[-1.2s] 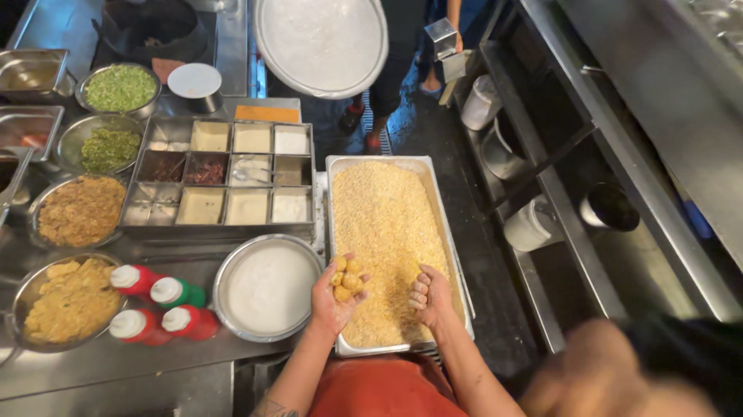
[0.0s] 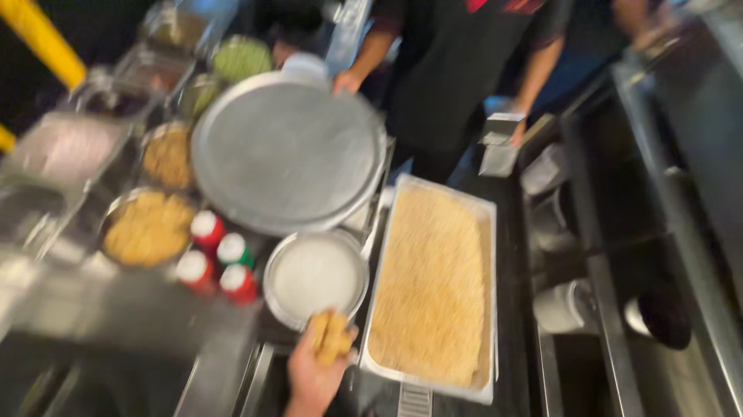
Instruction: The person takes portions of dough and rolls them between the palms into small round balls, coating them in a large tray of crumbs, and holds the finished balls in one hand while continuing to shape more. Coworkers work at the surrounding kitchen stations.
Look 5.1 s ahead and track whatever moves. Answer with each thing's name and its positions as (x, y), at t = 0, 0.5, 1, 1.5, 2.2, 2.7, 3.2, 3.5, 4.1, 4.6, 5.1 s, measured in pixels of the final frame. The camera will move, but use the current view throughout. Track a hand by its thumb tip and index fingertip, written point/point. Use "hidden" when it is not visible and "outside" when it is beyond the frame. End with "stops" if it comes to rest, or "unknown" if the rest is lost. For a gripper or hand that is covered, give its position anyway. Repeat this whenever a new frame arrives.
bunch of yellow dough balls: (331, 336) (306, 363) (300, 364) (321, 340) (326, 334) (322, 320) (331, 309) (335, 307) (347, 318) stops
single yellow dough ball: hidden (387, 258) (404, 285) (442, 333) (435, 322) (430, 314) (439, 306) (435, 317) (444, 310) (444, 315) (444, 321)
left hand: (311, 322)/(331, 311) (283, 353)/(306, 335) (276, 355)/(299, 333) (301, 327)/(323, 311) (309, 319)/(330, 307) (305, 304)/(328, 294) (317, 292)/(339, 286) (324, 291)/(342, 284) (333, 303)/(350, 295) (335, 303)/(353, 295) (339, 305)/(356, 297)
right hand: outside/(726, 162) (389, 238)/(373, 241) (402, 265)/(399, 273) (440, 315)/(437, 320) (446, 304)/(449, 320) (439, 294)/(431, 300) (444, 296)/(434, 300) (441, 293)/(435, 298) (447, 286)/(433, 289) (447, 284)/(438, 289) (446, 295)/(439, 301)

